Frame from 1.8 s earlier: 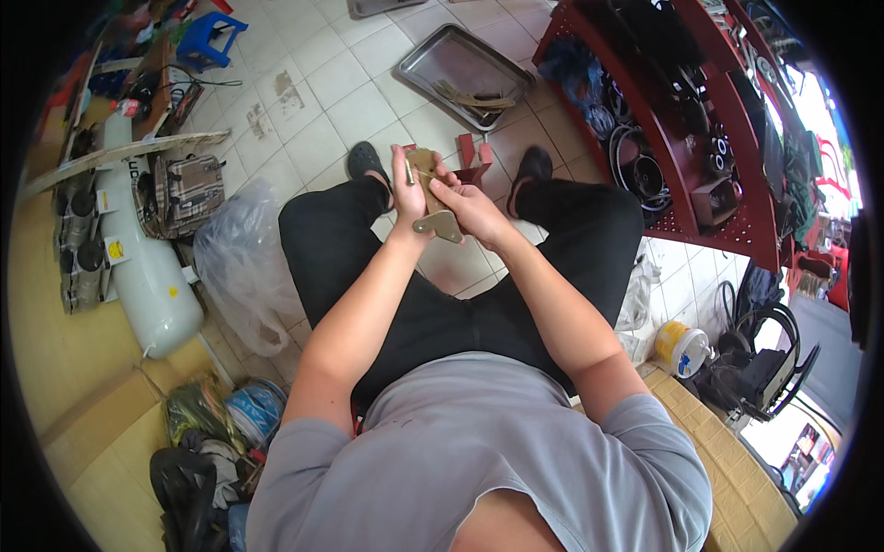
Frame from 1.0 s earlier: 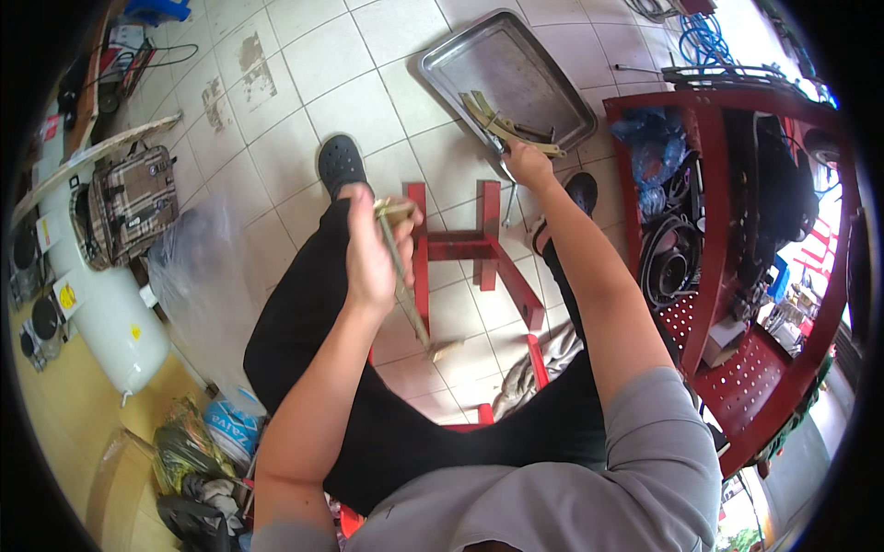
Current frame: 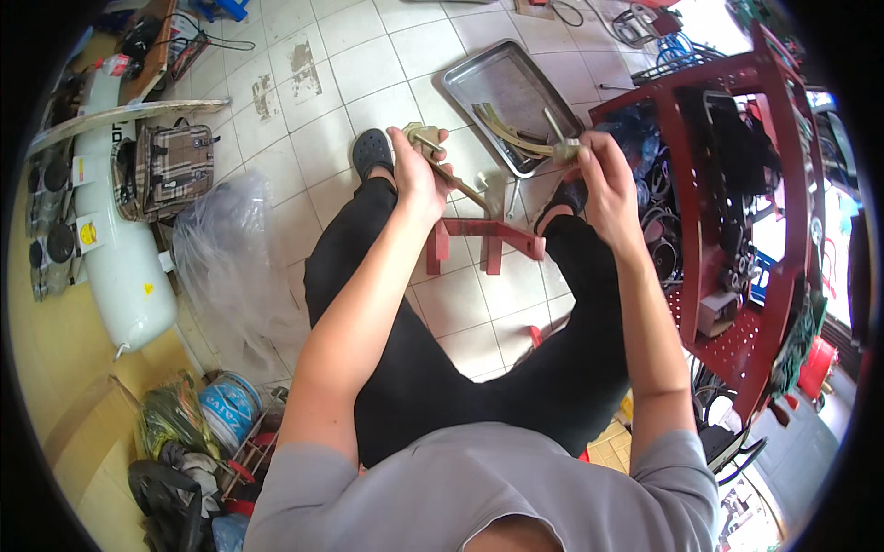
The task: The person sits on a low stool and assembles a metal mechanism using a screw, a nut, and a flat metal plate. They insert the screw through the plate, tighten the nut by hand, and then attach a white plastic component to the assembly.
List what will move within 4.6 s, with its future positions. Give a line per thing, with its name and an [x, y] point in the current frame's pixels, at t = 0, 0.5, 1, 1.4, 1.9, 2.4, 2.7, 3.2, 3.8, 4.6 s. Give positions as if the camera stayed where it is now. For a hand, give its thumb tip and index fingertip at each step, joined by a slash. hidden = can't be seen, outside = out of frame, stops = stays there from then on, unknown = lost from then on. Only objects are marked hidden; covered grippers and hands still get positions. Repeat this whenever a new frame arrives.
brass-colored metal bracket: [454, 181] [467, 247] [459, 244] [459, 240] [462, 238] [456, 231] stops
long screw with disc head: [559, 138] [509, 315] [522, 264] [531, 252] [536, 243] [528, 242] [527, 245] [534, 246] stops
left hand: [387, 128]/[446, 135] [425, 174]/[457, 197] [436, 181]/[439, 201] [435, 183]/[437, 201] [434, 181]/[435, 200] [430, 176]/[425, 192] [434, 179]/[429, 194] [434, 179]/[428, 195] [437, 179]/[427, 192] [434, 176]/[422, 187]
right hand: [579, 153]/[571, 150] [532, 320]/[521, 316] [558, 265]/[546, 263] [561, 253]/[549, 245] [549, 255]/[552, 218] [545, 255]/[539, 237] [552, 247]/[534, 269] [547, 259]/[545, 230] [560, 240]/[525, 266] [540, 262]/[545, 230]

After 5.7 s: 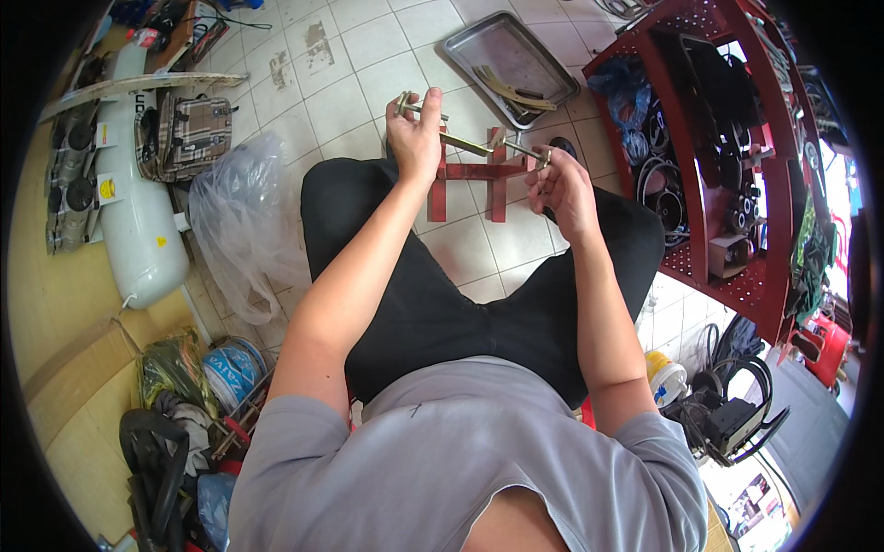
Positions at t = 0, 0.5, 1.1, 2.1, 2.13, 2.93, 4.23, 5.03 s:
brass-colored metal bracket: [454, 142] [456, 143] [458, 145] [514, 187] [514, 187] [513, 195] stops
long screw with disc head: [524, 150] [524, 151] [526, 154] [504, 121] [505, 122] [499, 122] [496, 128] [498, 136]
left hand: [435, 91]/[420, 100] [425, 89]/[423, 104] [427, 91]/[428, 113] [506, 133]/[501, 133] [506, 131]/[503, 132] [498, 128]/[505, 125] [497, 129]/[500, 126] [501, 132]/[497, 127]
right hand: [555, 145]/[534, 154] [542, 150]/[533, 157] [542, 154]/[538, 141] [511, 154]/[512, 161] stops

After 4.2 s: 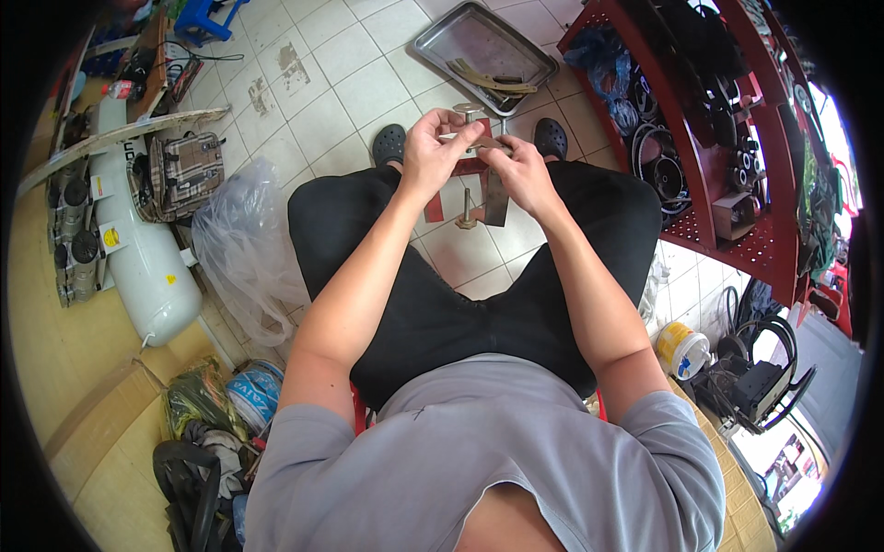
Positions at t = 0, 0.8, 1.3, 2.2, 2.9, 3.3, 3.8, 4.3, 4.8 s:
long screw with disc head: [467, 123] [469, 130] [468, 128] [488, 121] [487, 122] [488, 121] [487, 121] [475, 130] [474, 127]
left hand: [467, 123]/[471, 120] [471, 126]/[469, 122] [474, 128]/[472, 126] [485, 139]/[477, 133] [478, 136]/[479, 130] [476, 133]/[479, 134] [480, 136]/[481, 136] [475, 129]/[471, 116] [476, 134]/[476, 119]
right hand: [484, 152]/[486, 160] [484, 150]/[486, 156] [484, 151]/[486, 158] [497, 139]/[493, 140] [499, 139]/[491, 141] [500, 138]/[492, 141] [499, 136]/[490, 138] [489, 148]/[494, 154] [488, 149]/[490, 153]

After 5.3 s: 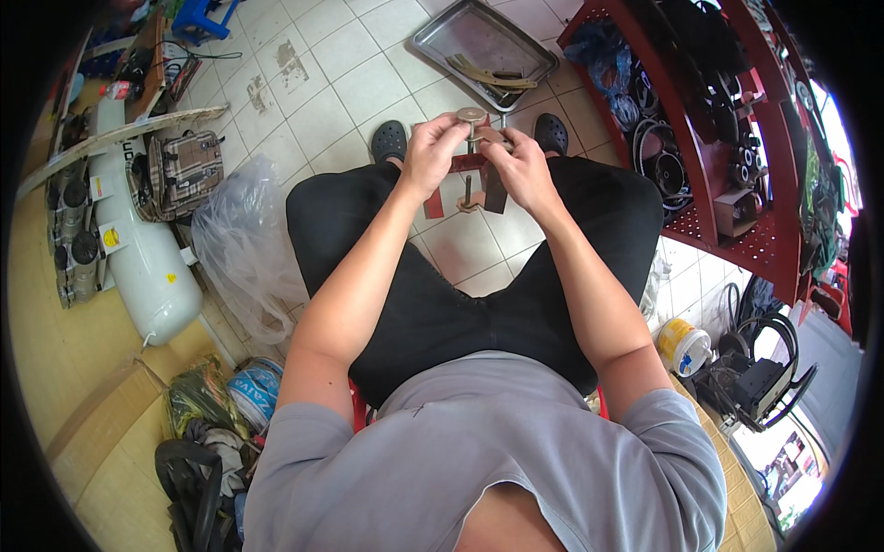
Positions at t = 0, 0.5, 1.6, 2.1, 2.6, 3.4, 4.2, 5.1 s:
long screw with disc head: [471, 131] [473, 130] [472, 131] [472, 131] [487, 121] [483, 133] stops
right hand: [487, 144]/[490, 149] [487, 144]/[489, 150] [487, 144]/[489, 149] [488, 142]/[488, 149] [501, 131]/[493, 133] stops

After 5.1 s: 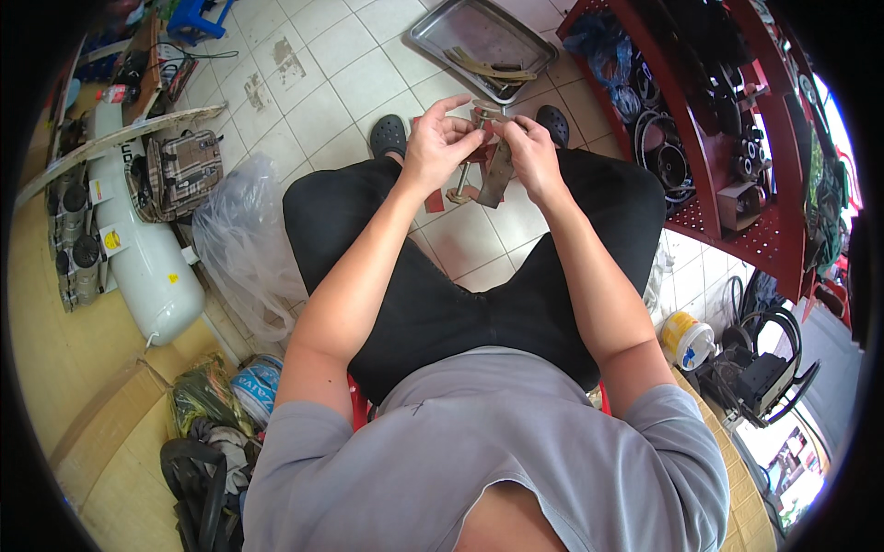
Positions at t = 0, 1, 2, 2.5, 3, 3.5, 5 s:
brass-colored metal bracket: [497, 171] [497, 172] [496, 173] [496, 173] [496, 173] [498, 171] [473, 111]
long screw with disc head: [483, 124] [483, 122] [483, 125] [482, 125] [481, 126] [486, 124] [507, 95]
left hand: [480, 136]/[470, 101] [481, 133]/[482, 126] [479, 131]/[478, 131] [483, 133]/[480, 124] [484, 131]/[480, 131] [483, 135]/[478, 135] [410, 102]/[419, 67]
right hand: [498, 125]/[491, 127] [497, 127]/[491, 128] [496, 126]/[490, 128] [496, 126]/[490, 128] [497, 124]/[491, 128] [500, 124]/[494, 127] [522, 102]/[510, 100]

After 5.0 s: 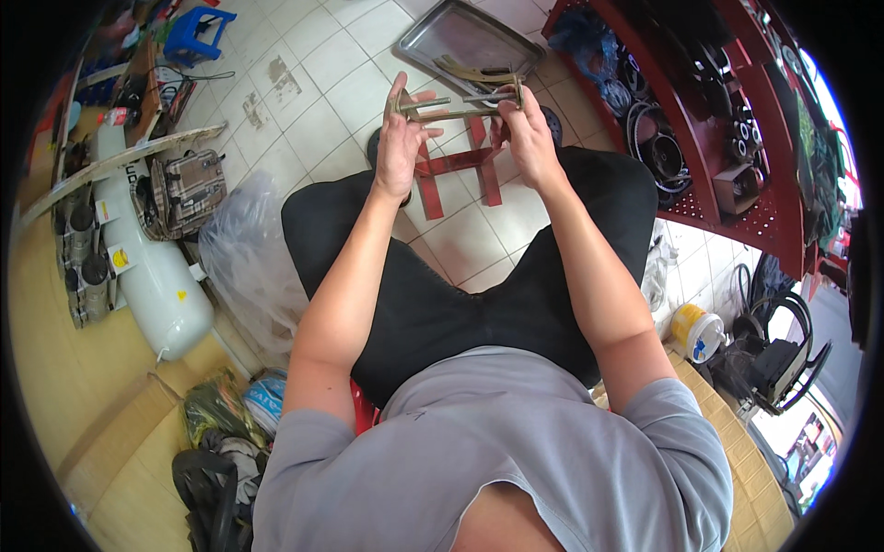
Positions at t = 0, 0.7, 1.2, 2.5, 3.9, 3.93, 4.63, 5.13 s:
brass-colored metal bracket: [457, 115] [431, 115] [478, 128] [424, 62] [438, 20] stops
long screw with disc head: [489, 97] [456, 128] [459, 94] [389, 55] [405, 12] [406, 11] [407, 18] [406, 19]
left hand: [393, 110]/[403, 76] [344, 101]/[407, 84] [444, 138]/[455, 118] [430, 62]/[434, 65] [402, 13]/[434, 17] [403, 14]/[435, 17] [429, 17]/[437, 19] [431, 18]/[437, 21]
right hand: [504, 102]/[493, 101] [472, 137]/[480, 120] [487, 92]/[497, 99] [507, 89]/[509, 91] [447, 12]/[455, 17] [447, 13]/[457, 18] [448, 14]/[456, 24] [454, 11]/[455, 18]

